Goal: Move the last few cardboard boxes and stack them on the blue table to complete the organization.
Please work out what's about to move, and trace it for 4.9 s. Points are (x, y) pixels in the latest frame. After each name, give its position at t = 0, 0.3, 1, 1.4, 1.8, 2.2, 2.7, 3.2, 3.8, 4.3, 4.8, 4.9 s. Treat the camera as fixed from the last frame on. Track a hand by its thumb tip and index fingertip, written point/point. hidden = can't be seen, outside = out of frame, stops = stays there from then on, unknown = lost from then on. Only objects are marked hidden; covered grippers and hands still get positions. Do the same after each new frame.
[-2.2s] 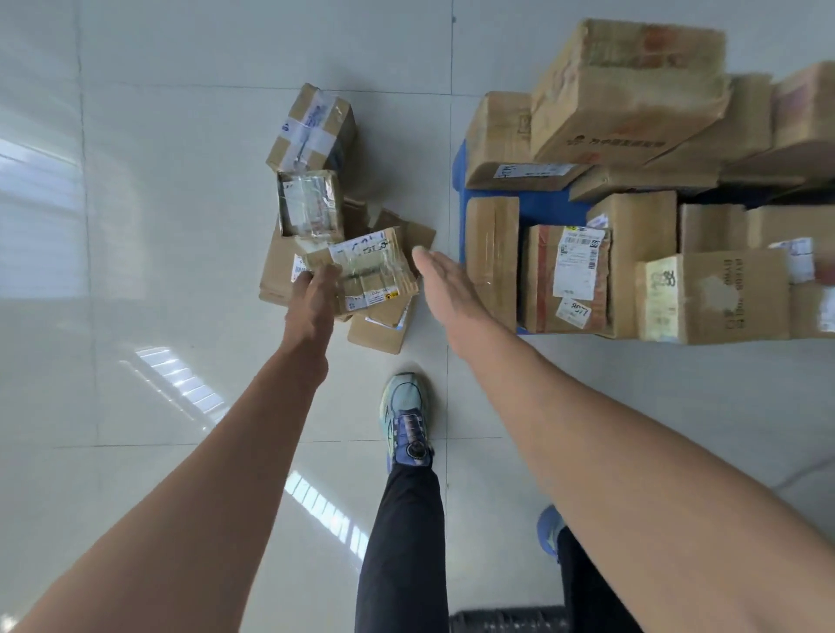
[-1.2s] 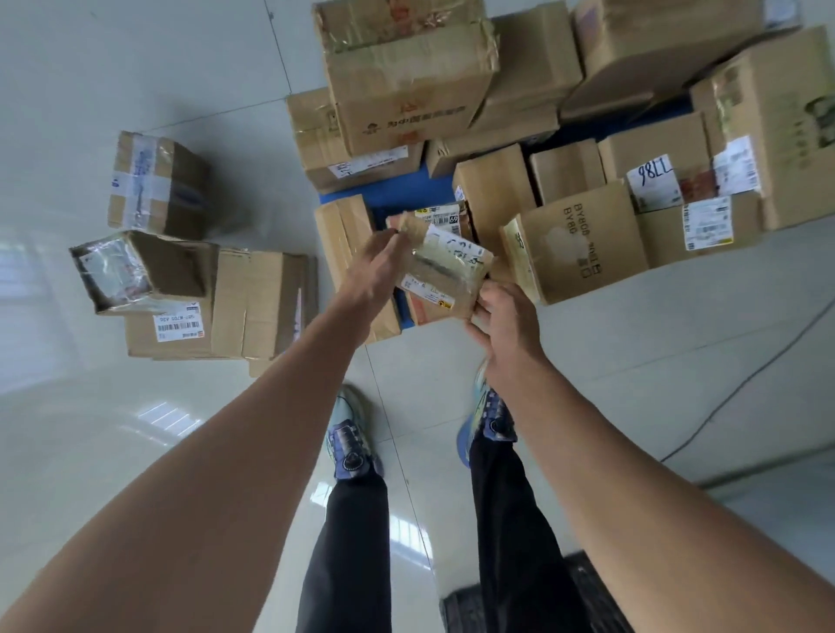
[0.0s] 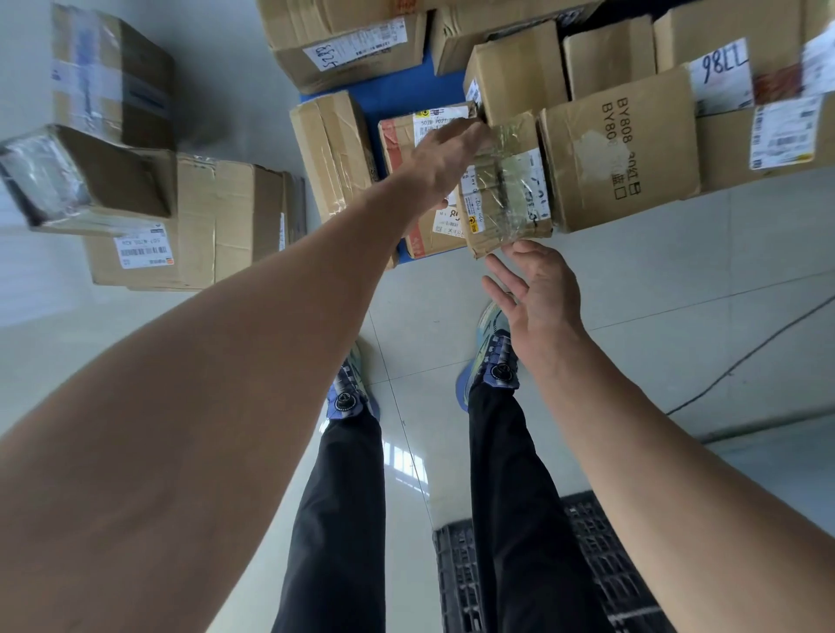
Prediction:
plain oblong cardboard box: (224, 219) (224, 219) (224, 219) (224, 219) (211, 228) (227, 230) (246, 218) (378, 212) (385, 221) (374, 239) (371, 238) (373, 228)
left hand: (486, 133)/(488, 138) (495, 135)/(497, 141) (465, 152)/(425, 131) (209, 192)/(222, 189) (158, 272)/(159, 273) (184, 269)/(203, 275) (131, 260)/(168, 249) (281, 218)/(309, 228) (290, 233)/(319, 236) (285, 247)/(316, 248) (290, 251)/(313, 253) (285, 252)/(309, 254)
right hand: (513, 258)/(511, 244) (523, 259)/(522, 246) (490, 280)/(483, 270) (335, 266)/(327, 252) (232, 205)/(236, 186) (227, 185)/(242, 160) (311, 210)/(313, 186) (452, 231)/(439, 221) (462, 230)/(451, 219) (454, 247)/(444, 235) (453, 248)/(445, 228) (458, 242)/(453, 220)

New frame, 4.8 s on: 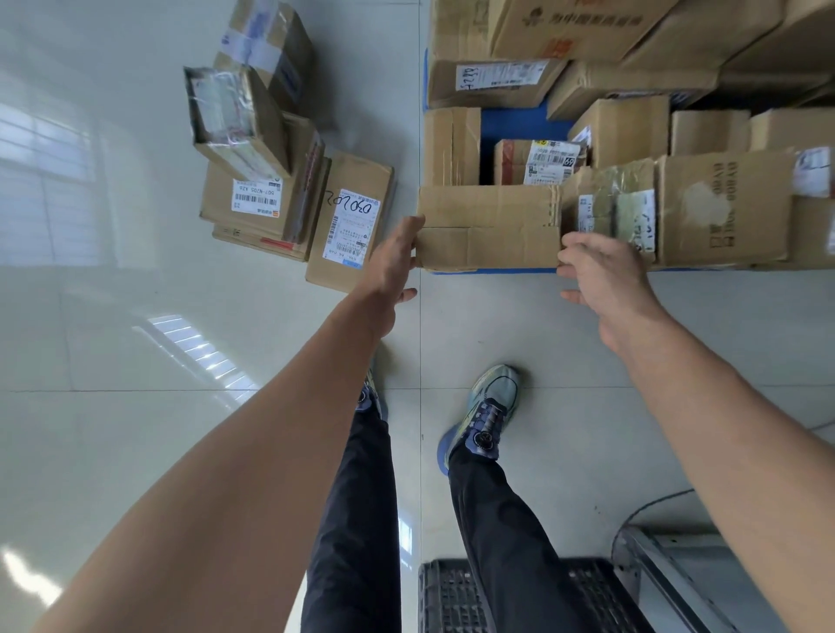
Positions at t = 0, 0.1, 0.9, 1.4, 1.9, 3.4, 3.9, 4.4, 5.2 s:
tape-covered box with white label: (235, 120) (235, 120) (235, 120) (241, 115) (317, 55) outside outside outside (833, 167)
left hand: (422, 218)/(428, 230) (418, 217)/(425, 230) (157, 143)/(194, 161) (197, 125)/(211, 121) (269, 46)/(257, 48) outside outside outside outside/(563, 22)
right hand: (564, 252)/(557, 234) (572, 246)/(566, 229) (285, 122)/(297, 104) (232, 95)/(214, 94) (328, 16)/(344, 16) outside outside outside outside/(576, 43)

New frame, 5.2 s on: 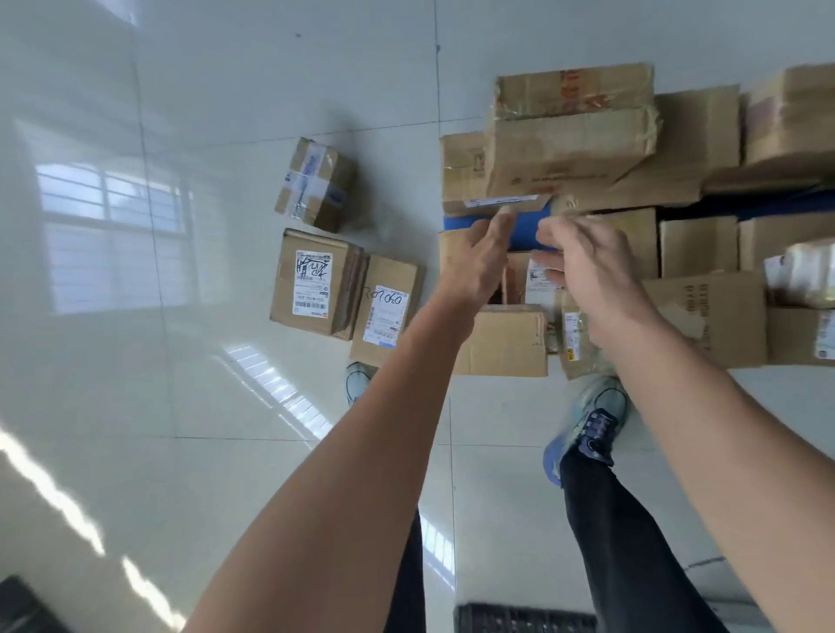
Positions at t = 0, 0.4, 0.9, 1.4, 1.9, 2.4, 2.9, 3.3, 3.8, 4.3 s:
box with handwritten Chinese characters on label: (313, 282) (313, 282) (309, 282) (309, 281) (381, 238) (395, 247) (443, 248) (476, 247) (491, 256) (492, 261)
left hand: (512, 210)/(521, 236) (307, 277)/(323, 289) (275, 306)/(275, 317) (266, 278)/(277, 287) (315, 242)/(340, 250) (306, 225)/(335, 242) (363, 218)/(388, 221) (402, 220)/(431, 233) (426, 251)/(459, 270) (423, 265)/(460, 274)
right hand: (550, 225)/(534, 245) (366, 253)/(382, 273) (316, 237)/(331, 253) (312, 251)/(352, 238) (391, 234)/(431, 195) (430, 253)/(462, 235) (492, 254)/(500, 267) (532, 248)/(534, 264) (534, 258)/(540, 266) (546, 287)/(552, 295)

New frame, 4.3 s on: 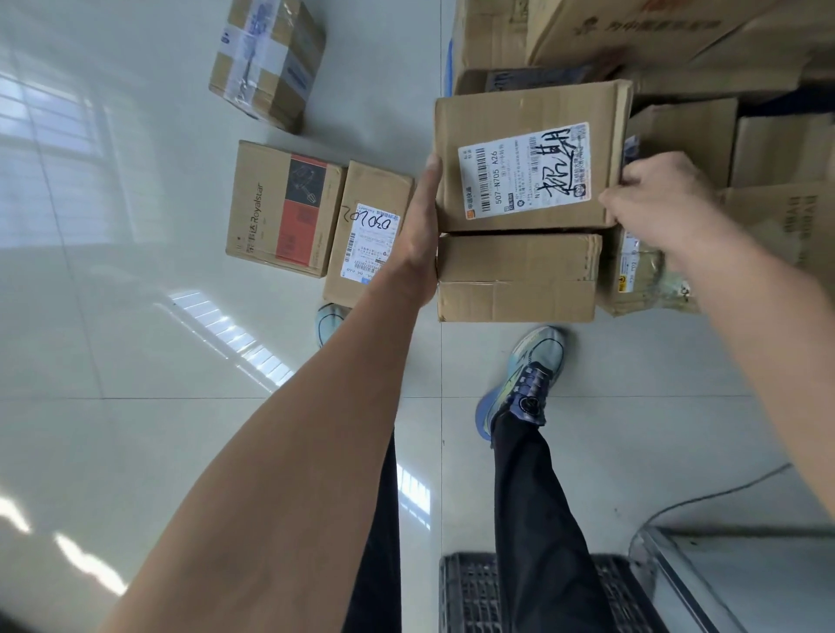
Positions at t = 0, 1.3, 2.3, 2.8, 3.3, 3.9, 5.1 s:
long box marked 202060: (368, 236) (368, 236) (360, 235) (334, 219) (229, 62) outside (766, 124)
left hand: (436, 156)/(483, 176) (296, 214)/(327, 215) (308, 258)/(331, 273) (241, 260)/(274, 283) outside/(83, 123) outside outside/(743, 82)
right hand: (603, 195)/(606, 208) (359, 142)/(367, 119) (353, 176)/(365, 169) (330, 119)/(345, 125) outside outside outside

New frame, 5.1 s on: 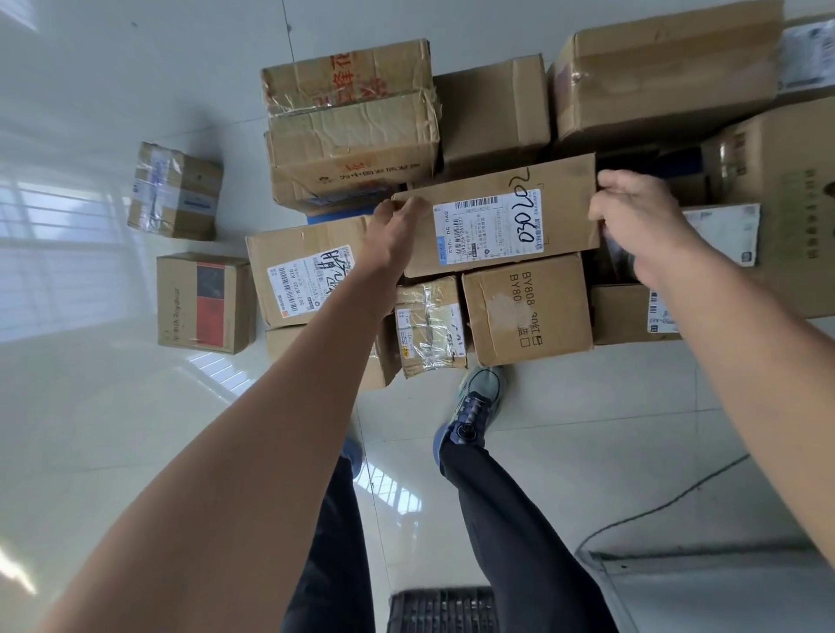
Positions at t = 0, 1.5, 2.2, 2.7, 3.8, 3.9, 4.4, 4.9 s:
Royalstar box with red and black panel: (203, 303) (203, 303) (203, 303) (189, 301) (8, 295) (31, 302) (168, 369) (229, 323)
left hand: (433, 203)/(423, 210) (344, 206)/(338, 204) (120, 318)/(130, 319) (160, 297)/(155, 294) outside outside (53, 400)/(129, 379) (84, 360)/(186, 334)
right hand: (587, 209)/(576, 183) (494, 194)/(486, 173) (162, 318)/(150, 316) (217, 315)/(220, 314) (56, 305)/(119, 254) (96, 313)/(155, 251) (229, 374)/(275, 300) (316, 296)/(309, 293)

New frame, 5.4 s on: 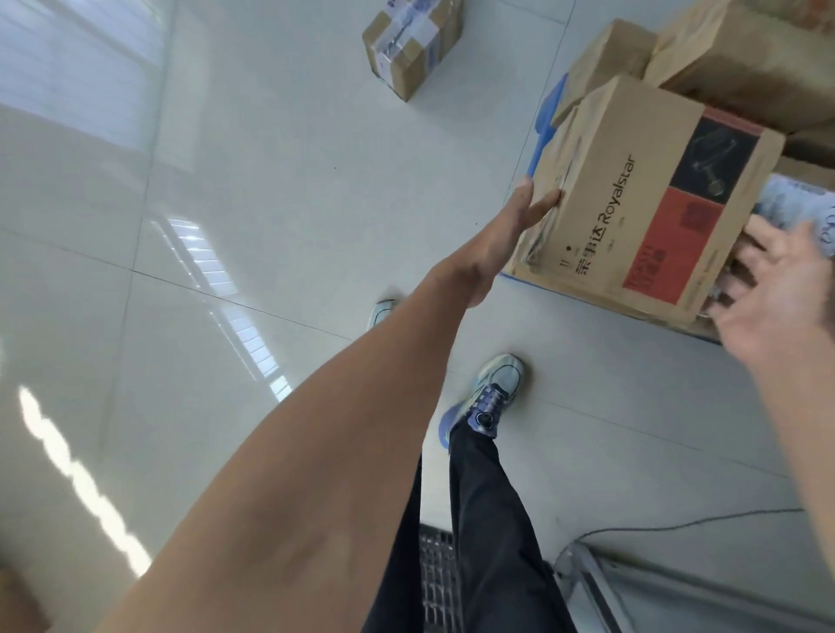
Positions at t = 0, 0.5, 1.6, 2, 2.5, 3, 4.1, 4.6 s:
Royalstar box with red and black panel: (652, 200) (641, 219) (623, 215) (605, 216) stops
small box with crossed white tape: (412, 39) (412, 39) (412, 39) (412, 39) (412, 39) (412, 39) outside outside
left hand: (530, 179)/(559, 203) (532, 212)/(557, 219) (522, 196)/(536, 211) (506, 161)/(505, 182) (465, 21)/(470, 75) outside/(383, 21) outside outside
right hand: (808, 223)/(735, 214) (808, 236)/(731, 230) (747, 234)/(700, 231) (806, 185)/(765, 187) outside outside outside outside

